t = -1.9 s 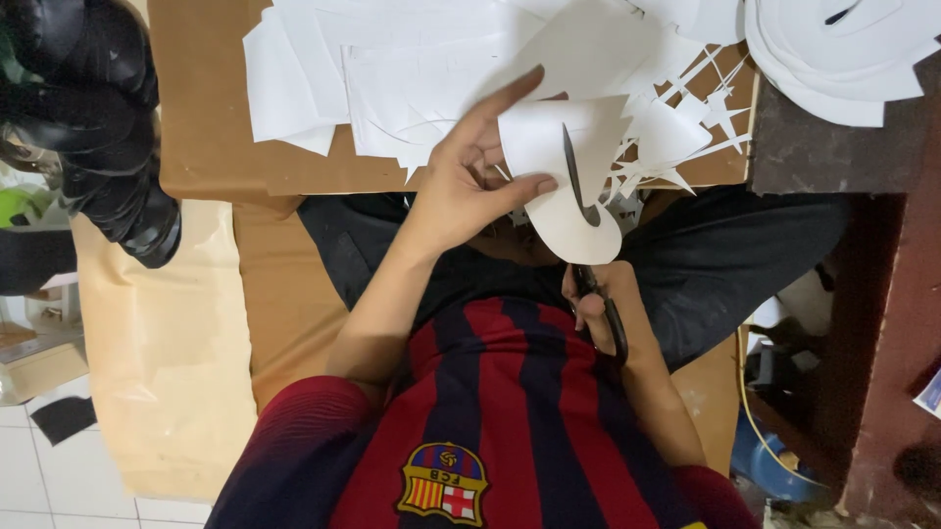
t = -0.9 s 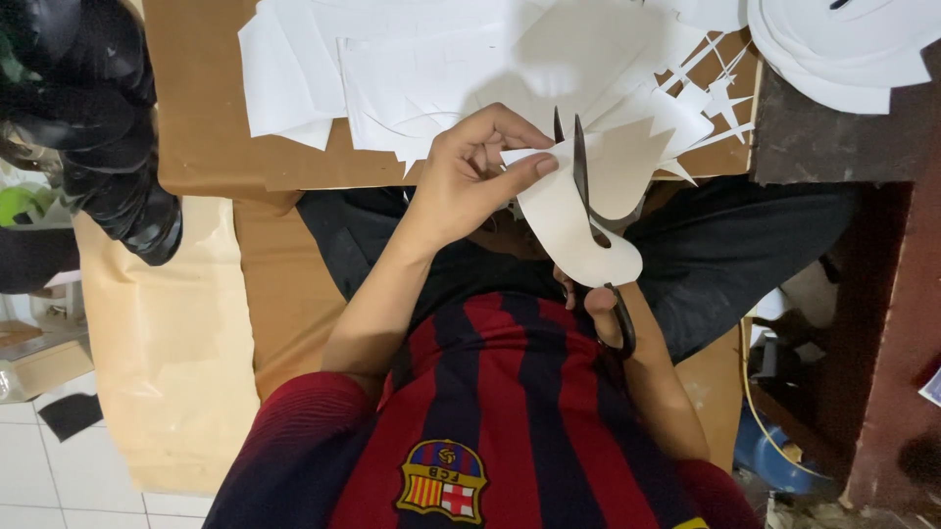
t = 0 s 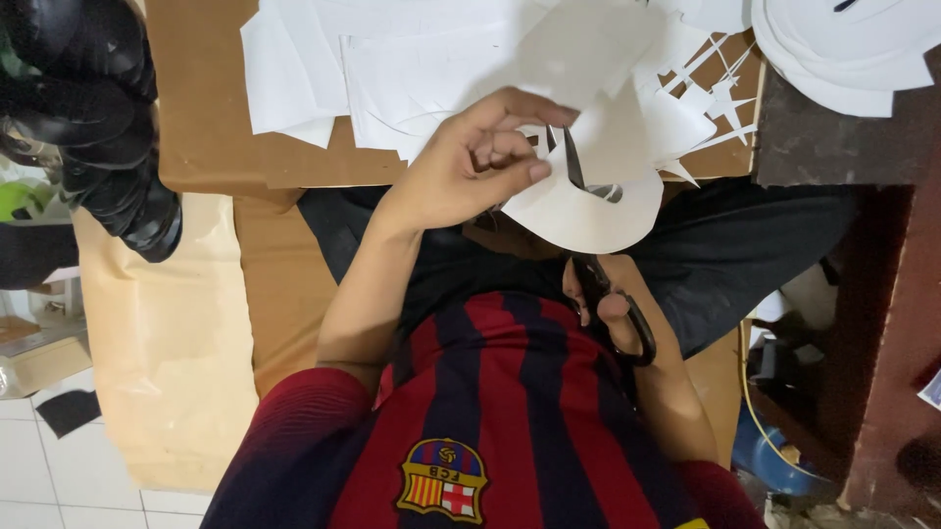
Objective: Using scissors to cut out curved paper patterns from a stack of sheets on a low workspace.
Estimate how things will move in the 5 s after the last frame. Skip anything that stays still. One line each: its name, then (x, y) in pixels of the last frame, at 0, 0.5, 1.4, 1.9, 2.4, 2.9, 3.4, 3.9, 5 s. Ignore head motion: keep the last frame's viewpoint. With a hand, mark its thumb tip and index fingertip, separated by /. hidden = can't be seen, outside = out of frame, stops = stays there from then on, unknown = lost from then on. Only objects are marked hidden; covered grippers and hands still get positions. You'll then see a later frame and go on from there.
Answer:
large black scissors: (582, 247) (579, 249) (583, 245) (582, 245) (580, 260) (591, 254) (593, 235) (599, 122) (630, 145)
U-shaped white paper piece: (595, 176) (600, 173) (624, 147) (622, 147) (553, 234) (555, 225) (558, 199) (543, 23) (557, 26)
left hand: (542, 174)/(559, 121) (547, 175)/(566, 128) (570, 161)/(571, 97) (571, 160)/(569, 93) (514, 191)/(571, 159) (516, 175)/(572, 143) (517, 157)/(569, 125) (505, 13)/outside (446, 64)/(505, 51)
right hand: (620, 306)/(578, 301) (618, 308)/(577, 302) (579, 301)/(555, 279) (564, 297)/(565, 293) (600, 321)/(570, 242) (596, 304)/(584, 238) (580, 280)/(600, 279) (585, 166)/(618, 136) (573, 48)/(592, 55)

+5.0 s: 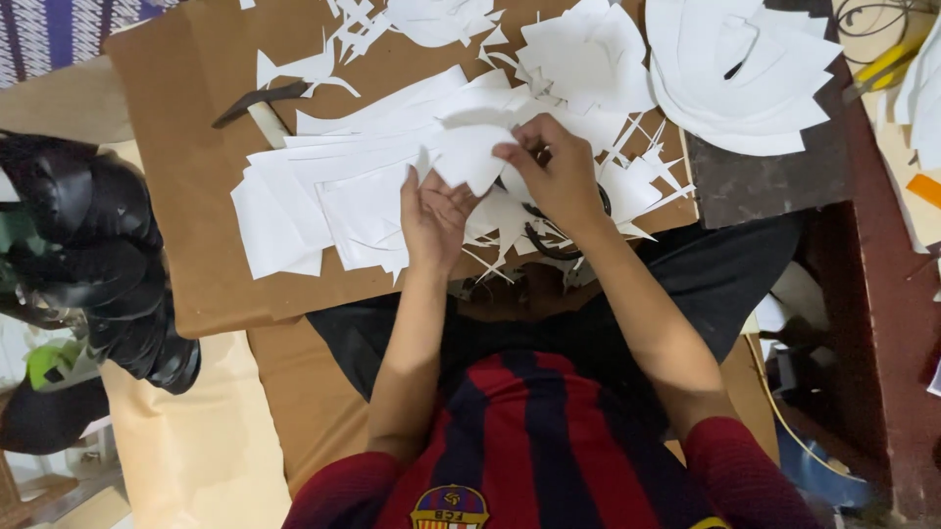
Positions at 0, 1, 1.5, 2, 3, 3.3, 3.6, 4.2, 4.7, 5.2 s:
large black scissors: (541, 220) (541, 220) (516, 205) (564, 190) (618, 219) (532, 231) (503, 288) (502, 300) (510, 294) (495, 302)
U-shaped white paper piece: (478, 132) (729, 44) (715, 100) stops
small rounded white paper offcut: (463, 162) (440, 173) (422, 183) hidden hidden hidden hidden hidden hidden hidden
white paper sheet with traced pattern: hidden hidden (497, 155) (500, 153) (449, 181) (443, 174) (393, 176) (405, 188) (411, 180) (438, 191)
left hand: (405, 172)/(451, 153) (446, 186)/(434, 154) (459, 173)/(440, 169) (505, 158)/(456, 127) (462, 216)/(456, 179) (496, 202)/(472, 179) (484, 208)/(439, 177) (488, 226)/(474, 205) (501, 235)/(457, 195) (512, 239)/(466, 196)
right hand: (498, 143)/(516, 144) (788, 46)/(804, 40) (563, 195)/(582, 179) (575, 217)/(595, 198) (549, 209)/(593, 201) (545, 229)/(563, 222) (533, 309)/(524, 277) (520, 321)/(514, 280) (527, 324)/(534, 318) (534, 328)/(524, 250)

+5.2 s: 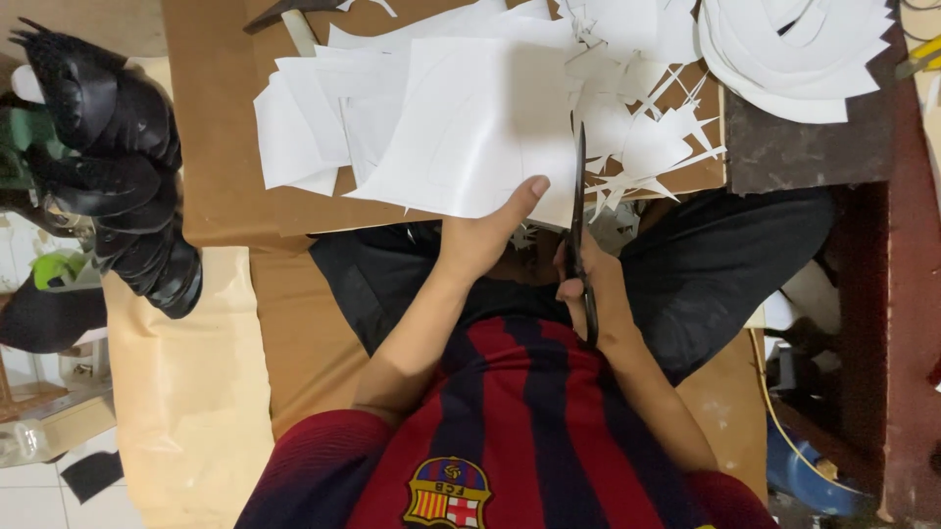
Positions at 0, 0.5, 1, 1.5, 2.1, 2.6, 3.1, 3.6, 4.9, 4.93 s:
white paper sheet with traced pattern: (478, 132) (487, 136) (497, 145) (488, 149) (484, 142) (504, 151) (489, 119) (497, 135) (488, 140) (489, 140)
left hand: (550, 194)/(504, 144) (552, 200)/(505, 154) (549, 215)/(513, 165) (519, 207)/(501, 156) (498, 175)/(482, 133) (494, 190)/(499, 146) (537, 217)/(517, 173) (551, 188)/(521, 159) (526, 197)/(489, 156) (524, 202)/(489, 161)
right hand: (567, 288)/(559, 209) (576, 277)/(560, 214) (578, 282)/(561, 258) (572, 262)/(564, 259) (567, 284)/(585, 293) (578, 289)/(568, 271) (542, 263)/(557, 284) (568, 265)/(544, 232) (559, 262)/(557, 271) (565, 261)/(557, 263)

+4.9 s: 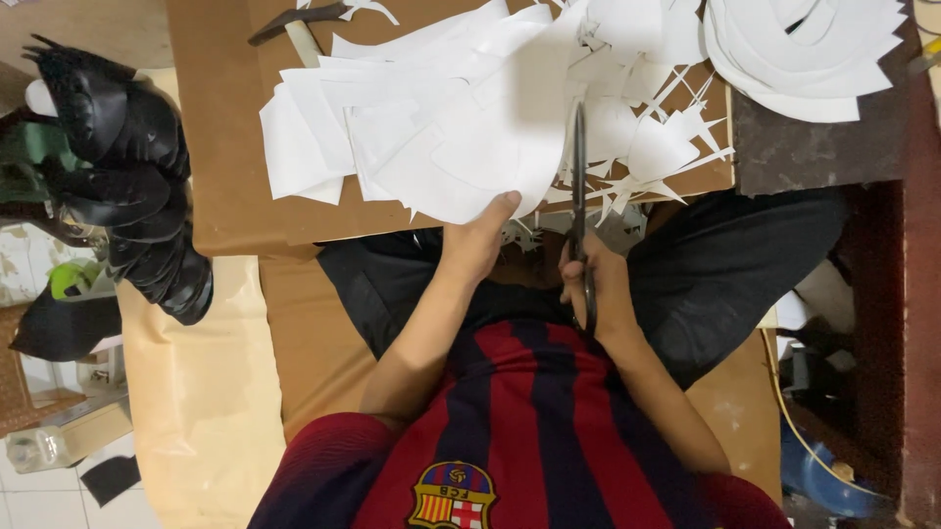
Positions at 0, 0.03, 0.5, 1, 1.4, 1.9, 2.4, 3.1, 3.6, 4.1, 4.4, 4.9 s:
large black scissors: (578, 213) (583, 210) (604, 193) (603, 194) (597, 196) (634, 176) (601, 179) (553, 235) (559, 241) stops
white paper sheet with traced pattern: (485, 140) (486, 140) (522, 177) (518, 178) (505, 174) (499, 203) (470, 125) (442, 109) (448, 117) (448, 113) (457, 113) (483, 126)
left hand: (525, 196)/(488, 155) (523, 201)/(488, 161) (529, 232)/(524, 208) (531, 233)/(514, 204) (505, 235)/(507, 183) (465, 233)/(472, 185) (522, 188)/(472, 148) (495, 169)/(482, 141) (504, 176)/(488, 149) (505, 175)/(494, 151) (510, 178)/(469, 122) (531, 197)/(487, 140)
right hand: (557, 261)/(557, 269) (564, 260)/(557, 261) (587, 246)/(586, 186) (581, 256)/(570, 243) (581, 255)/(578, 261) (579, 213)/(594, 227) (574, 222)/(566, 214) (548, 290)/(535, 256) (535, 293)/(542, 264) (546, 299)/(552, 284) (547, 311)/(558, 292) (548, 299)/(545, 271)

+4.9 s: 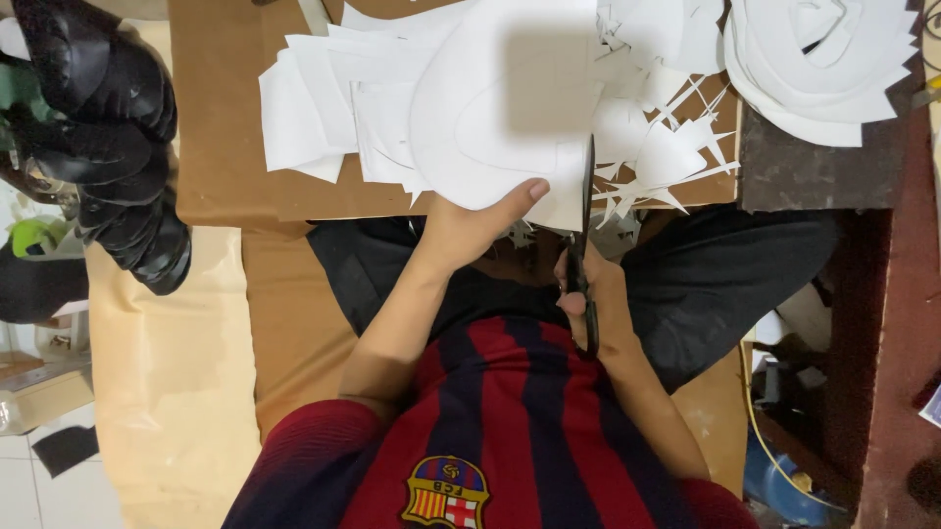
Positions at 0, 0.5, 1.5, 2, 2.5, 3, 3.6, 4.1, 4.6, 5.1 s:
large black scissors: (582, 242) (581, 244) (595, 232) (608, 225) (609, 227) (614, 220) (607, 213) (609, 196) (695, 188) (558, 262)
white paper sheet with traced pattern: (507, 118) (504, 115) (539, 143) (554, 174) (554, 177) (557, 183) (548, 181) (540, 184) (572, 163) (549, 106)
left hand: (551, 195)/(507, 133) (540, 184)/(491, 137) (536, 202)/(523, 155) (554, 230)/(551, 191) (556, 230)/(553, 195) (559, 237)/(551, 200) (552, 236)/(544, 197) (542, 231)/(523, 183) (526, 217)/(515, 153) (523, 176)/(514, 123)
right hand: (565, 302)/(554, 271) (561, 306)/(565, 289) (565, 290)/(559, 247) (578, 279)/(580, 203) (568, 260)/(554, 241) (586, 273)/(569, 223) (576, 271)/(573, 246) (594, 242)/(581, 249) (603, 217)/(626, 198) (544, 322)/(546, 288)

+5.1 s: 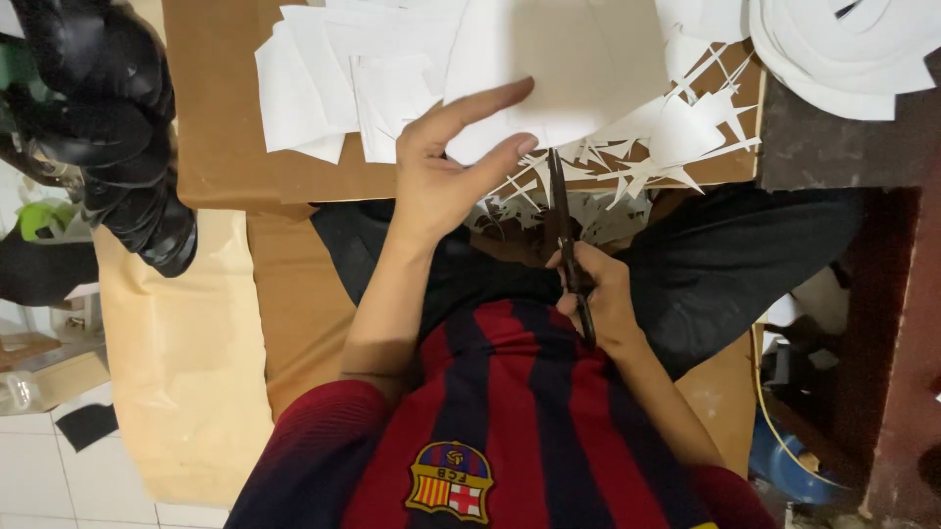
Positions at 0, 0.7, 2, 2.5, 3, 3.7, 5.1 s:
large black scissors: (566, 242) (573, 244) (575, 250) (577, 253) (583, 254) (579, 268) (592, 260)
white paper sheet with traced pattern: (559, 73) (581, 82) (613, 144) (621, 163) (629, 170) (563, 154) (603, 140)
left hand: (530, 151)/(520, 92) (553, 166)/(551, 111) (562, 194)/(573, 126) (563, 206)/(571, 132) (573, 219)/(584, 138) (541, 193)/(548, 151) (546, 205)/(559, 136)
right hand: (550, 305)/(552, 269) (555, 299)/(561, 278) (598, 322)/(549, 282) (597, 326)/(549, 274) (589, 324)/(560, 283) (590, 341)/(574, 310) (632, 335)/(579, 308)

